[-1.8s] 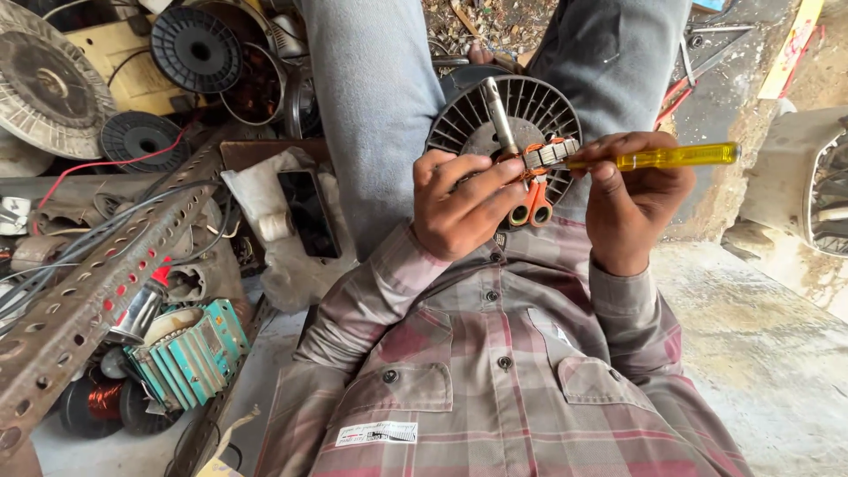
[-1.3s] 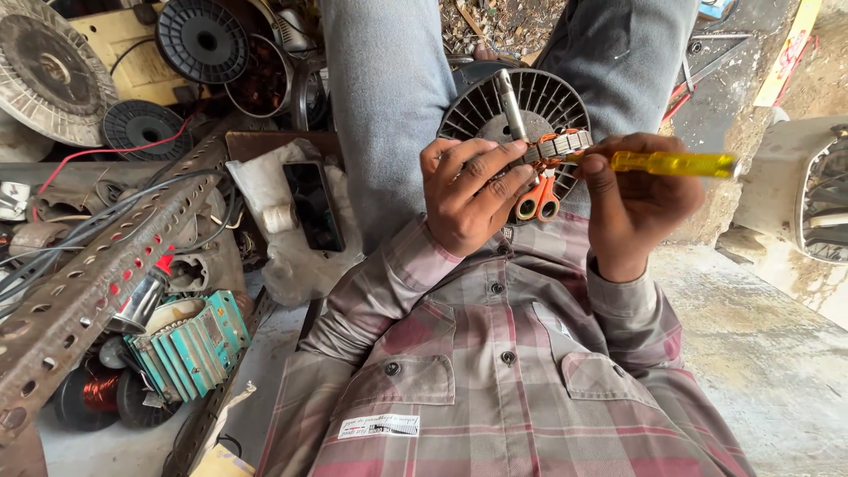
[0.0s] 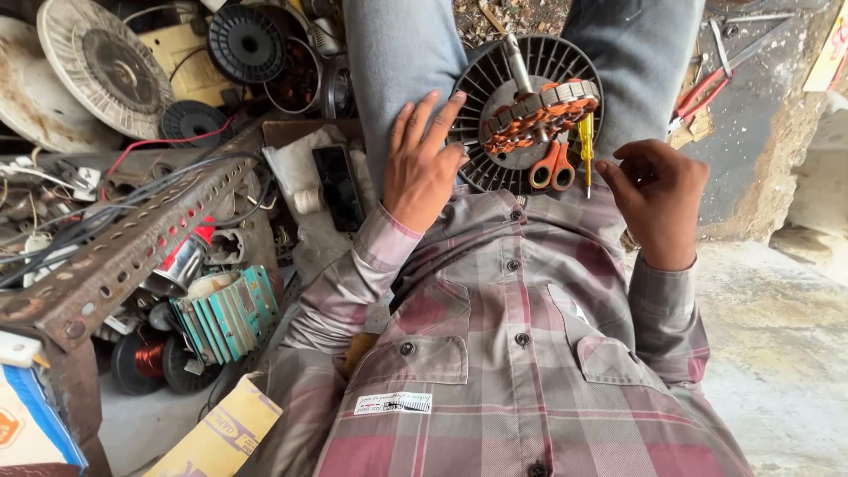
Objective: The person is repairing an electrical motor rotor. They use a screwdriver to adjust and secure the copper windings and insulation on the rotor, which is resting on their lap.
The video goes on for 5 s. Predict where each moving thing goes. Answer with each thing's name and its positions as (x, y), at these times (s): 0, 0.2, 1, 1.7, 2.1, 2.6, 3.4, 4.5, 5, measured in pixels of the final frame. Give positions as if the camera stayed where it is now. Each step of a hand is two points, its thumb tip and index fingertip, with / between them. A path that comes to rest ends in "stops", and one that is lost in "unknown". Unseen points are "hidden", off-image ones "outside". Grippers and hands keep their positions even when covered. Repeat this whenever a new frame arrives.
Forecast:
copper-wound motor rotor with shaft: (539, 114) (539, 114) (544, 107) (549, 109) (550, 105) (545, 103) (541, 104) (537, 93) (532, 111)
left hand: (461, 153)/(449, 161) (462, 150)/(451, 153) (535, 135)/(535, 118) (550, 146)/(556, 118) (555, 144)/(555, 116) (553, 139)/(550, 115) (550, 119)/(524, 35) (561, 121)/(552, 88) (468, 160)/(465, 160)
right hand: (601, 163)/(617, 157) (587, 168)/(599, 162) (574, 117)/(564, 116) (581, 116)/(573, 115) (574, 113)/(564, 108) (558, 106)/(554, 102) (582, 120)/(578, 111) (587, 128)/(595, 94) (555, 185)/(552, 173)

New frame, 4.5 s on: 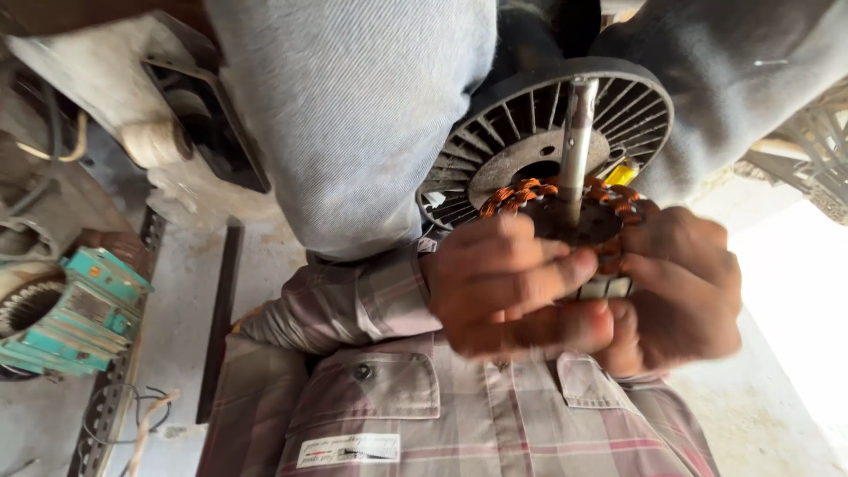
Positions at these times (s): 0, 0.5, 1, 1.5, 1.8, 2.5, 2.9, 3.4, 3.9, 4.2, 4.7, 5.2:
copper-wound motor rotor with shaft: (570, 238) (551, 251) (551, 251) (551, 251) (551, 251) (551, 251) (574, 232) (567, 241) (565, 242) (569, 248) (572, 244) (577, 249)
small white insulation piece: hidden hidden hidden (468, 230) (478, 242) (550, 255) (608, 265) (587, 268) (583, 267) (585, 271) hidden hidden
left hand: (585, 300)/(604, 324) (431, 197)/(426, 189) (435, 191)/(428, 186) (474, 231)/(477, 222) (475, 235)/(481, 237) (511, 295)/(498, 287) (565, 262)/(578, 216) (557, 274)/(558, 243) (570, 280)/(574, 251) (568, 283)/(577, 247) (573, 279)/(566, 244) (570, 278)/(561, 249)
right hand: (608, 305)/(640, 260) (532, 272)/(535, 266) (477, 251)/(489, 246) (464, 225)/(481, 215) (483, 234)/(492, 220) (518, 274)/(531, 277) (610, 257)/(616, 271) (599, 256)/(602, 272) (606, 259)/(598, 268) (607, 256)/(599, 264) (612, 255)/(598, 259) (599, 262)/(598, 269)

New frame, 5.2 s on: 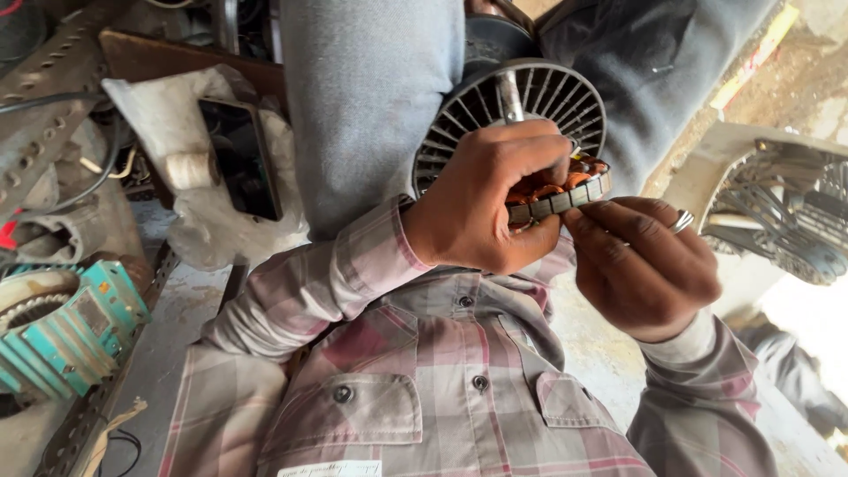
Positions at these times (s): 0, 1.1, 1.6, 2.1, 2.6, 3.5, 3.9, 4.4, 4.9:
copper-wound motor rotor with shaft: (551, 196) (554, 190) (549, 192) (551, 183) (524, 204) (524, 204) (524, 204) (544, 188) (536, 199)
small white insulation piece: hidden hidden hidden hidden hidden (488, 269) (502, 270) (570, 203) (568, 222)
left hand: (549, 221)/(537, 193) (580, 224)/(572, 198) (576, 225)/(559, 207) (569, 236)/(553, 193) (428, 225)/(424, 221) (486, 285)/(483, 273) (507, 288)/(490, 270) (550, 218)/(544, 172) (541, 227)/(538, 191)
right hand: (572, 212)/(572, 213) (612, 257)/(627, 231) (601, 250)/(620, 225) (573, 224)/(588, 189) (464, 229)/(471, 214) (495, 270)/(500, 264) (494, 282)/(531, 299) (573, 201)/(578, 204) (572, 226)/(578, 228)

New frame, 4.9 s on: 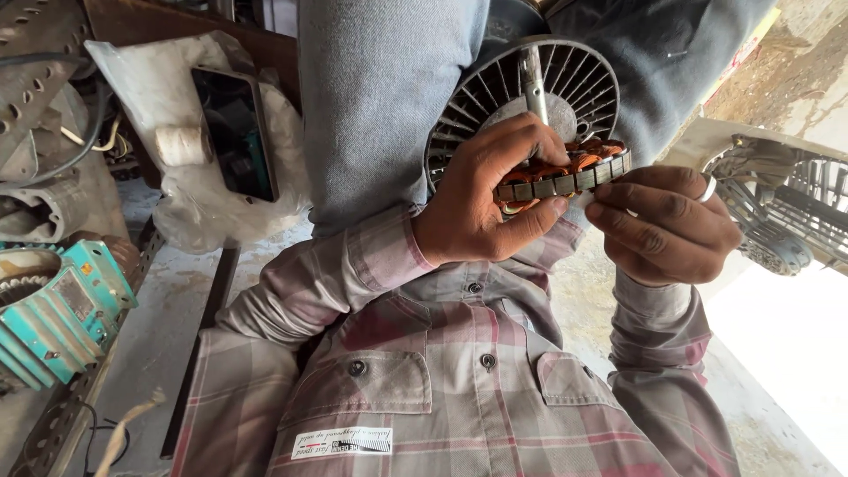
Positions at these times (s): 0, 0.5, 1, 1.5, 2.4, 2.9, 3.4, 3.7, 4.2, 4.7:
copper-wound motor rotor with shaft: (559, 175) (558, 176) (556, 174) (556, 175) (568, 172) (566, 156) (577, 152) (570, 157) (562, 155) (562, 155)
yellow screwdriver: (582, 168) (582, 168) (582, 168) (582, 168) (582, 168) (582, 168) (690, 188) (731, 201) (704, 183) (696, 321)
left hand: (561, 204)/(560, 167) (569, 203)/(558, 176) (569, 207)/(560, 171) (566, 216)/(564, 170) (581, 211)/(577, 191) (586, 210)/(568, 175) (594, 203)/(577, 162) (593, 218)/(569, 176) (599, 221)/(569, 188) (602, 222)/(571, 186)
right hand: (588, 205)/(595, 206) (590, 189)/(587, 196) (590, 187)/(584, 194) (584, 190)/(588, 198) (605, 243)/(658, 227) (626, 185)/(665, 161) (676, 208)/(708, 177) (715, 225)/(783, 163) (666, 203)/(693, 174) (650, 321)/(624, 305)

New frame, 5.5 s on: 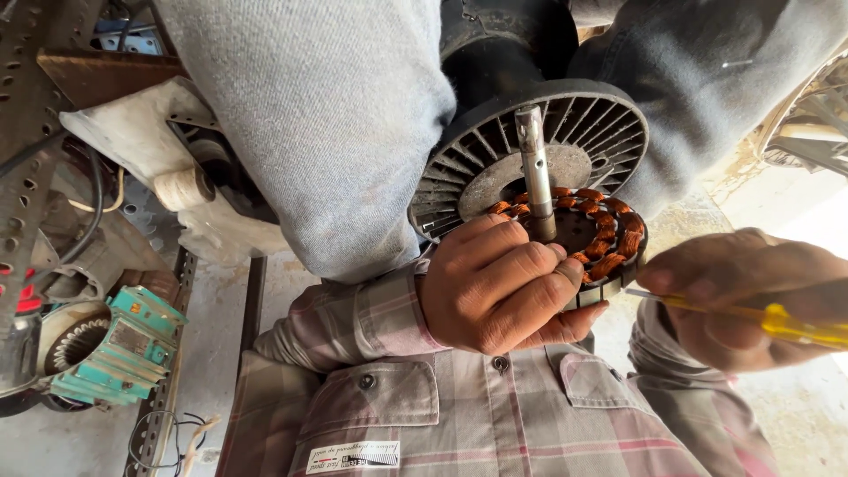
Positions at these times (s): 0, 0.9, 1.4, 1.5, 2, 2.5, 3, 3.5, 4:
copper-wound motor rotor with shaft: (564, 238) (563, 234) (570, 229) (560, 232) (554, 212) (546, 232) (553, 230) (559, 225) (545, 228)
yellow screwdriver: (755, 315) (736, 339) (719, 329) (711, 326) (669, 336) (683, 319) (667, 321) (644, 343) (725, 363)
left hand: (601, 307)/(572, 266) (594, 316)/(562, 266) (586, 301)/(562, 249) (563, 303)/(546, 276) (540, 268)/(549, 268) (540, 278)/(522, 257) (548, 273)/(533, 251) (547, 274)/(538, 251) (518, 278)/(507, 244)
right hand: (721, 320)/(726, 305) (618, 302)/(647, 293) (666, 295)/(740, 296) (660, 289)/(729, 292) (634, 279)/(686, 290) (604, 273)/(667, 272) (590, 280)/(618, 283) (577, 278)/(613, 293) (691, 307)/(737, 314)

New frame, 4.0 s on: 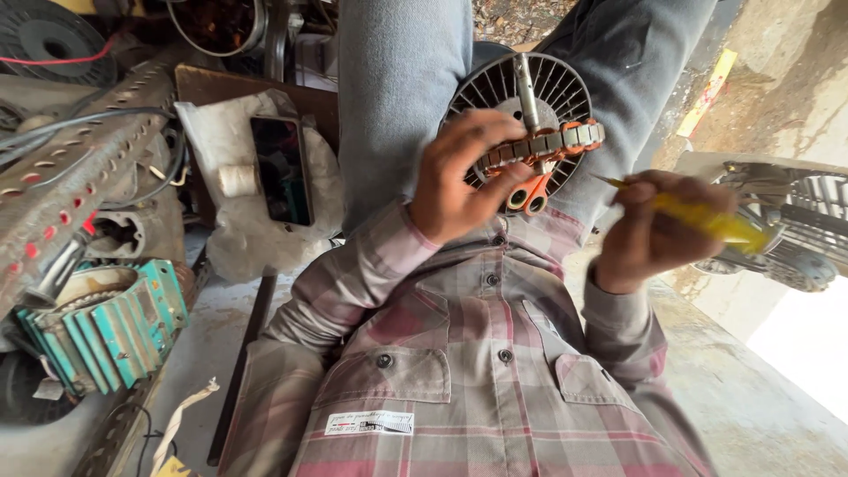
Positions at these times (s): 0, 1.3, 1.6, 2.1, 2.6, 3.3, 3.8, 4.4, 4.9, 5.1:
yellow screwdriver: (689, 215) (575, 149) stops
small white insulation piece: hidden (512, 228) (549, 198) (562, 173) (558, 166) hidden hidden hidden hidden hidden
left hand: (529, 160)/(519, 132) (507, 221)/(505, 223) (538, 197)/(529, 175) (539, 186)/(545, 170) (547, 189)/(558, 168) (550, 167)/(551, 100) (552, 167)/(551, 84) (578, 174)/(562, 137) (573, 179)/(559, 104) (576, 154)/(570, 75)
right hand: (652, 180)/(682, 178) (503, 233)/(512, 220) (559, 192)/(574, 197) (570, 167)/(574, 170) (570, 162)/(568, 160) (570, 157)/(564, 150) (564, 168)/(576, 162) (593, 197)/(650, 173) (579, 165)/(596, 100) (581, 182)/(597, 160)

